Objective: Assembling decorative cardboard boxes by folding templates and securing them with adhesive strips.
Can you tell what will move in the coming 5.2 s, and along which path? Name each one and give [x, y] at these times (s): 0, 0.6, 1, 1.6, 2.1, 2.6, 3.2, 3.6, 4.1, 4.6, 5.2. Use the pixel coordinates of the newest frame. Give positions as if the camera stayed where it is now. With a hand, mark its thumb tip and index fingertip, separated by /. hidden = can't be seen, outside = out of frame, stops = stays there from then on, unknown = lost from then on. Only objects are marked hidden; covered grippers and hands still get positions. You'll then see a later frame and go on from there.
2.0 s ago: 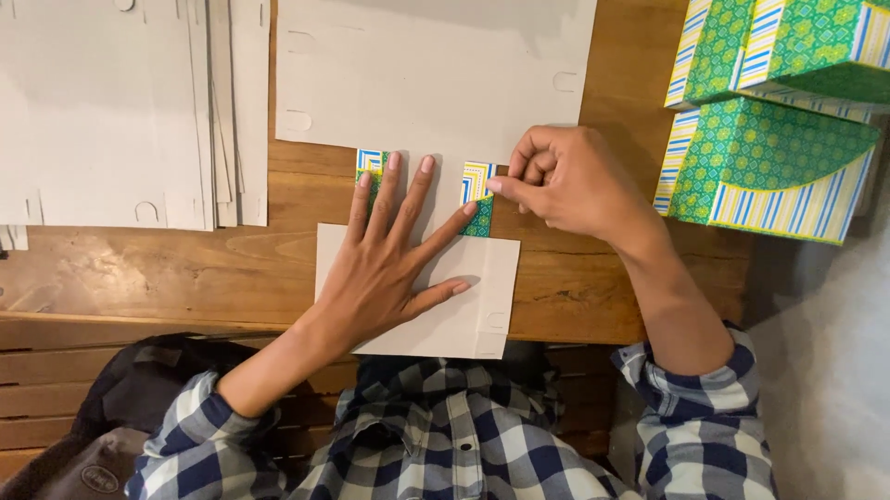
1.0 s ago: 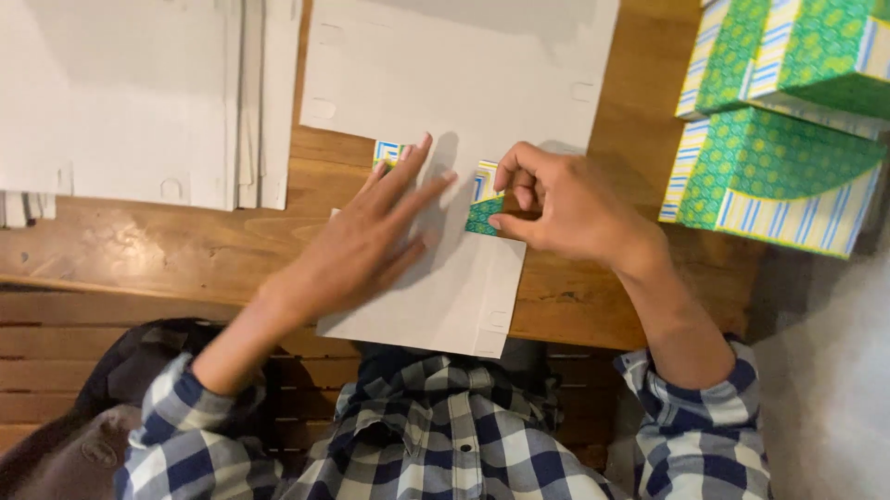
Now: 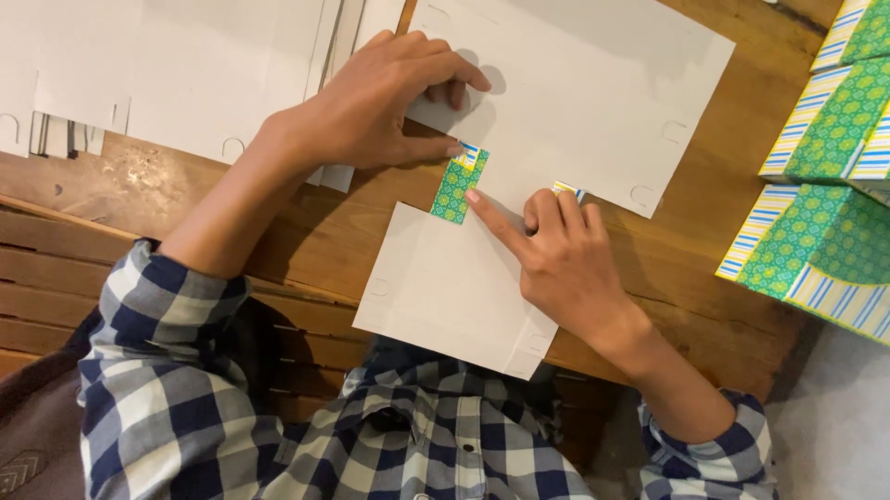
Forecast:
green patterned cardboard box template: [523, 172] [531, 177] [532, 192] [546, 209] [536, 224] [545, 200] [539, 189] [538, 193] [548, 193] [542, 189] [549, 184]
left hand: [457, 152]/[477, 95] [449, 241]/[477, 149] [464, 206]/[485, 169] [566, 335]/[618, 273] [588, 259]/[632, 133] [604, 220]/[641, 136] [600, 204]/[631, 128] [598, 207]/[629, 131] [594, 206]/[630, 134] [584, 210]/[642, 129] [565, 224]/[651, 34]
right hand: [553, 227]/[470, 192] [624, 199]/[596, 164] [657, 191]/[698, 176] [675, 185]/[699, 189] [682, 185]/[700, 167] [703, 176]/[732, 137] [692, 173]/[697, 143] [688, 180]/[690, 170] [719, 159]/[705, 140] [658, 180]/[669, 133] [595, 177]/[630, 130]

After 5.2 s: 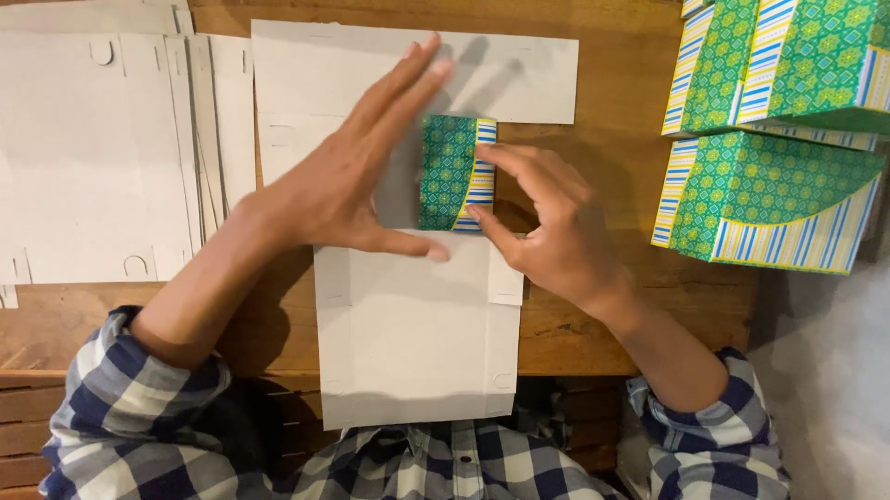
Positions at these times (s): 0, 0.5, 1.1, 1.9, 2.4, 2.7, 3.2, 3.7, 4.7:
green patterned cardboard box template: [416, 229] [416, 237] [414, 243] [410, 236] [411, 235] [418, 241] stops
left hand: [448, 260]/[446, 69] [459, 229]/[489, 155] [467, 253]/[480, 152] [463, 254]/[475, 151] [468, 253]/[479, 152] [471, 252]/[483, 152] [473, 255]/[483, 158] [472, 257]/[485, 158] [466, 259]/[482, 160]
right hand: [469, 203]/[479, 154] [502, 152]/[514, 96] [489, 157]/[519, 68] [477, 221]/[519, 79] [473, 244]/[512, 82] [479, 239]/[481, 114] [478, 227]/[477, 123] [492, 154]/[495, 110] [490, 226]/[497, 119]

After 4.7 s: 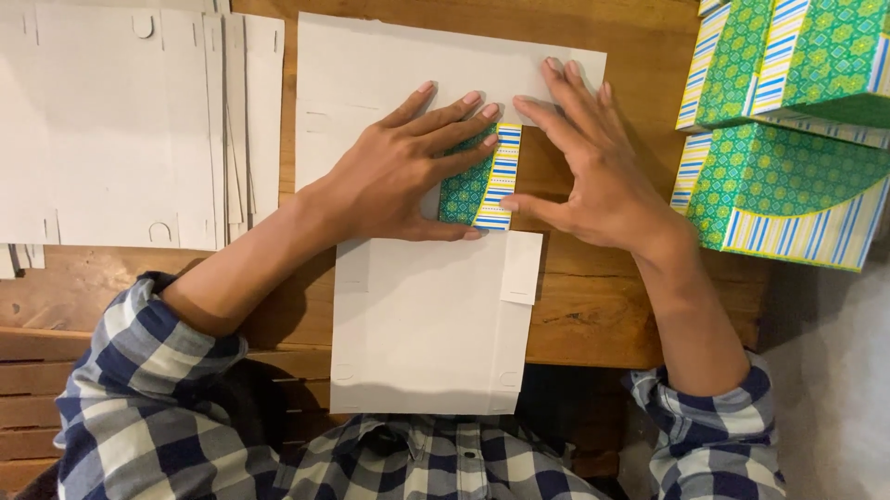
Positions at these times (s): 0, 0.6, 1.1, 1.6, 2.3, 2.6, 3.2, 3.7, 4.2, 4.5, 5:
green patterned cardboard box template: [437, 222] [434, 223] [423, 234] [413, 230] [427, 231] [430, 233] [433, 228] [446, 228] [441, 230] [451, 229] [459, 230]
left hand: [478, 237]/[498, 140] [460, 177]/[466, 75] [370, 131]/[327, 24] [384, 144]/[323, 13] [372, 104]/[332, 12] [342, 52]/[339, 36] [330, 145]/[366, 51] [310, 132]/[301, 26] [380, 168]/[384, 123] [411, 178]/[411, 102] [408, 175]/[430, 118]
right hand: [503, 205]/[515, 100] [501, 230]/[508, 99] [496, 241]/[490, 105] [427, 216]/[386, 151] [423, 220]/[411, 145] [423, 228]/[422, 139] [428, 220]/[447, 120] [432, 217]/[435, 133] [438, 227]/[404, 182] [445, 229]/[416, 190] [445, 222]/[425, 186]

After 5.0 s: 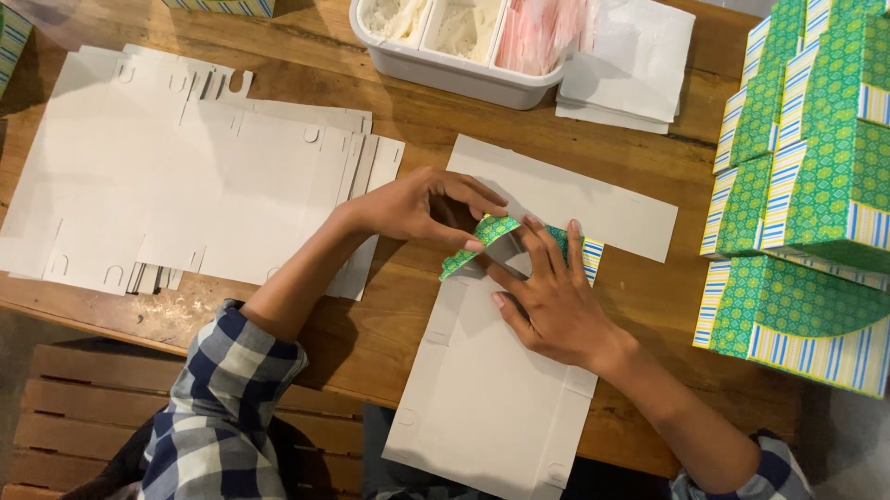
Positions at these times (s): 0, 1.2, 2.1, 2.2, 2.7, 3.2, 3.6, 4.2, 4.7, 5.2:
green patterned cardboard box template: [512, 303] [512, 296] [513, 292] [513, 292] [518, 297] [516, 299] [516, 300] [529, 309] stops
left hand: [484, 251]/[505, 215] [513, 220]/[510, 169] [491, 246]/[504, 172] [492, 246]/[504, 168] [495, 254]/[500, 216] [493, 256]/[503, 219] [492, 256]/[492, 223] [494, 226]/[490, 224] [489, 234]/[503, 188] [480, 282]/[509, 187]
right hand: [499, 297]/[484, 268] [524, 259]/[520, 218] [550, 261]/[524, 254] [536, 265]/[512, 255] [508, 275]/[489, 255] [549, 254]/[542, 220] [532, 256]/[535, 252] [528, 258]/[536, 255] stops

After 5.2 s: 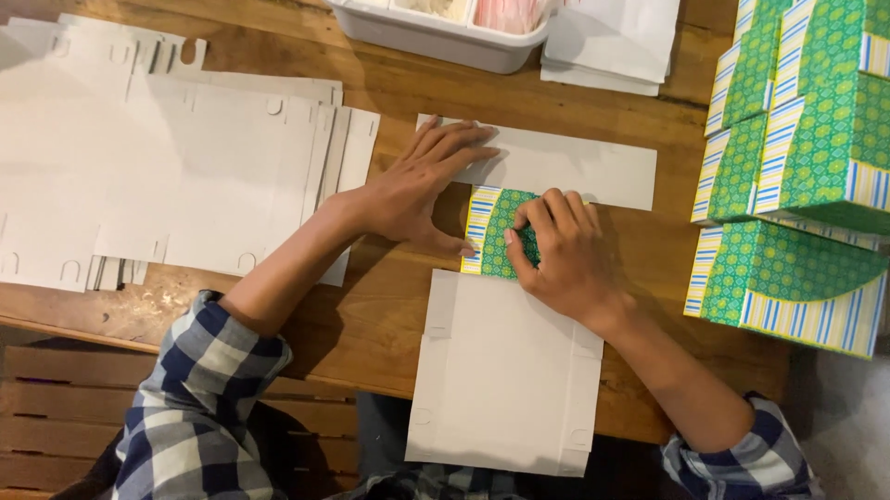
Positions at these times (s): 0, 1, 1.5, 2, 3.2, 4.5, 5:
left hand: [468, 261]/[494, 159] [475, 198]/[493, 142] [475, 253]/[497, 158] [468, 253]/[498, 153] [466, 258]/[497, 148] [471, 199]/[495, 138] [468, 192]/[493, 135]

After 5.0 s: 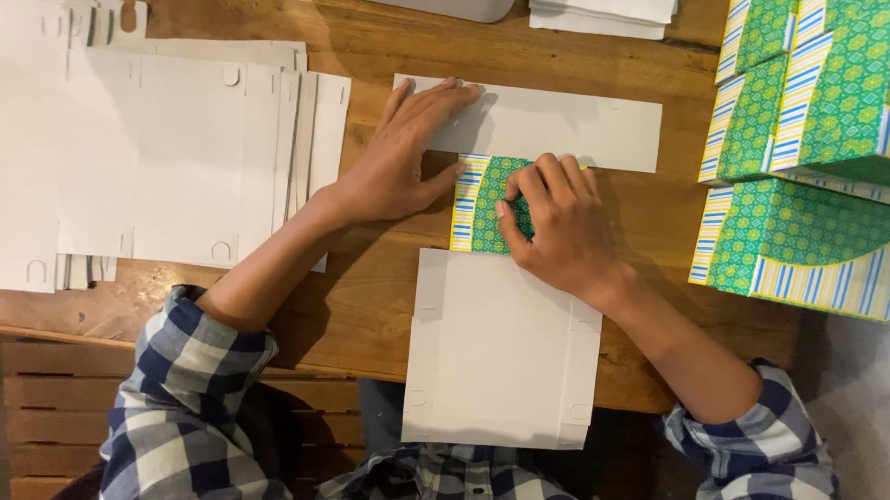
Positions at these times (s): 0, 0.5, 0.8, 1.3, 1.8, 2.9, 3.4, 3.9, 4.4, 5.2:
green patterned cardboard box template: [509, 258] [508, 258] [505, 258] [506, 260] [506, 260] [504, 266] [501, 286] [537, 372] [512, 274] [500, 250]
left hand: [452, 164]/[476, 97] [459, 235]/[478, 106] [456, 232]/[477, 104] [455, 164]/[475, 100] [462, 179]/[477, 104] [449, 251]/[484, 130] [448, 238]/[478, 157] [275, 98]/[321, 10] [411, 176]/[474, 140] [401, 123]/[354, 60]
right hand: [504, 202]/[517, 198] [502, 202]/[516, 198] [502, 202]/[516, 198] [501, 204]/[515, 199] [503, 204]/[516, 200] [525, 184]/[523, 172] [454, 255]/[509, 268] [630, 307]/[611, 258] [618, 242]/[593, 214] [610, 216]/[623, 254]

